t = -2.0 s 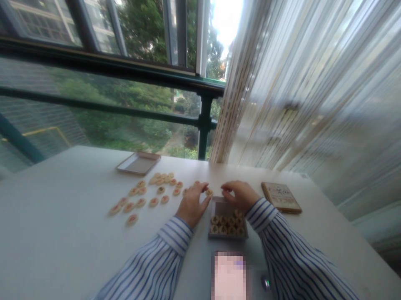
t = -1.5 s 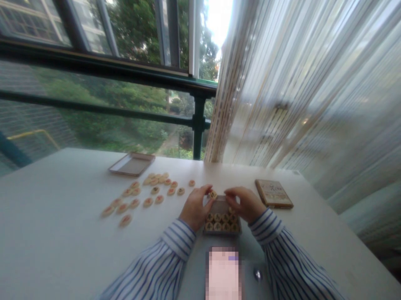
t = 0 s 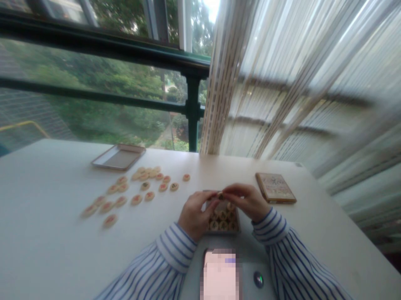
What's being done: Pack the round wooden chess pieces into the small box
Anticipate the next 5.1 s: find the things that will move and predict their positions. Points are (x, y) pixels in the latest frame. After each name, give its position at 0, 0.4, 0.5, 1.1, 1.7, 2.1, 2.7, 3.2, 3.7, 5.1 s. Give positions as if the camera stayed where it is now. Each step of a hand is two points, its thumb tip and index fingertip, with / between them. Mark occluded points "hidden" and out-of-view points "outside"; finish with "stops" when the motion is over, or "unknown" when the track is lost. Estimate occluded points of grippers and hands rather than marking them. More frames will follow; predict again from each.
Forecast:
round wooden chess piece with black character: (221, 196) (219, 197) (218, 197) (220, 198) (223, 199) (223, 203) stops
left hand: (217, 202)/(218, 194) (216, 199)/(218, 196) (216, 198)/(217, 196) (215, 200)/(216, 198) (202, 193)/(201, 191) (204, 194)/(203, 193) stops
right hand: (225, 196)/(223, 195) (224, 202)/(219, 197) (223, 205)/(219, 198) (221, 208)/(218, 199) (225, 206)/(226, 200) (223, 207)/(225, 202) (223, 207)/(224, 203) (223, 208)/(224, 204) (223, 209)/(224, 204) (226, 208)/(224, 206)

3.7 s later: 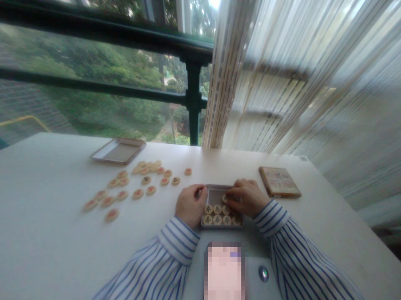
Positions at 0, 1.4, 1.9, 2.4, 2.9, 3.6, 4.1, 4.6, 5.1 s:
left hand: (206, 189)/(205, 188) (206, 190)/(206, 189) (206, 189)/(206, 188) (207, 190)/(206, 189) (206, 190)/(205, 189) (206, 192)/(206, 188) (206, 191)/(206, 188) (196, 193)/(196, 187) (174, 186)/(174, 178)
right hand: (226, 203)/(227, 198) (229, 202)/(226, 200) (230, 203)/(226, 201) (230, 203)/(227, 200) (233, 196)/(231, 193) (238, 191)/(235, 187) (238, 188)/(236, 182) (228, 186)/(225, 182) (207, 183)/(206, 181)

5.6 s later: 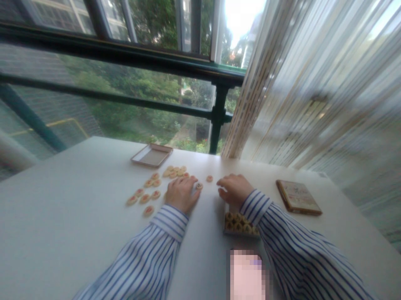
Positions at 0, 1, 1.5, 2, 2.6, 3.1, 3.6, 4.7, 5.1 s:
round wooden chess piece with black character: (199, 186) (200, 185) (212, 189) (224, 194) (234, 199) stops
left hand: (199, 189)/(198, 181) (202, 188)/(203, 181) (212, 193)/(214, 183) (225, 199)/(226, 191) (235, 204)/(236, 193) (235, 205)/(236, 193) (235, 207)/(237, 196) (232, 202)/(234, 198) (232, 202)/(234, 198)
right hand: (220, 191)/(219, 188) (224, 195)/(221, 191) (235, 197)/(232, 192) (247, 200)/(243, 196) (251, 200)/(249, 201) (243, 200)/(239, 199) (240, 201)/(235, 199) (240, 205)/(236, 198) (238, 207)/(236, 201)

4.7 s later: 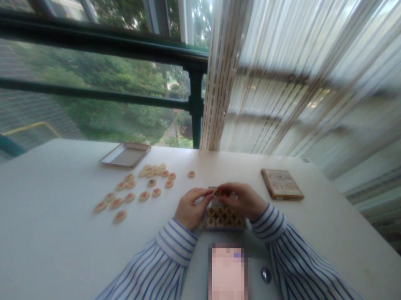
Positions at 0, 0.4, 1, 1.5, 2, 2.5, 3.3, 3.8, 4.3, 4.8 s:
round wooden chess piece with black character: (217, 193) (217, 193) (221, 195) (220, 199) stops
left hand: (212, 197)/(215, 192) (212, 197)/(215, 193) (206, 193)/(206, 189) stops
right hand: (220, 200)/(216, 193) (219, 201)/(217, 195) (222, 201)/(221, 195) (220, 203)/(222, 198) (220, 205)/(222, 200) stops

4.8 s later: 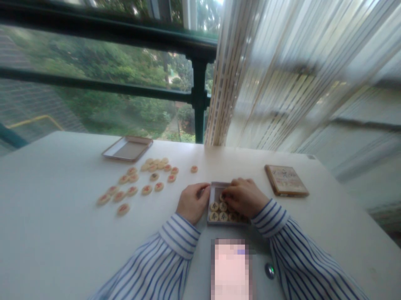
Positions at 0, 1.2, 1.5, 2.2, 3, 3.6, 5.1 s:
left hand: (210, 190)/(210, 186) (210, 190)/(211, 186) (210, 190)/(211, 186) (211, 191)/(211, 187) (211, 192)/(210, 187) (206, 190)/(207, 187) (174, 207)/(177, 200)
right hand: (225, 199)/(224, 197) (227, 201)/(223, 197) (227, 200)/(224, 198) (243, 185)/(241, 182) (243, 186)/(243, 191) (242, 179)/(241, 181) (216, 189)/(216, 190)

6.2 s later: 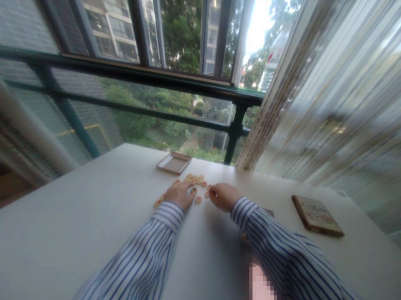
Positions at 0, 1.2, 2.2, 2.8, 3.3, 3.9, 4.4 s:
round wooden chess piece with black character: (194, 189) (195, 187) (217, 190) (231, 197) (243, 204) (247, 207) (248, 209)
left hand: (195, 192)/(195, 184) (196, 190)/(197, 184) (217, 195)/(219, 185) (231, 203)/(234, 192) (243, 209)/(245, 197) (245, 213)/(248, 202) (247, 216)/(250, 206)
right hand: (212, 195)/(213, 197) (213, 195)/(212, 195) (233, 199)/(229, 198) (246, 205)/(240, 201) (254, 208)/(249, 206) (254, 209)/(250, 208) (251, 210)/(248, 210)

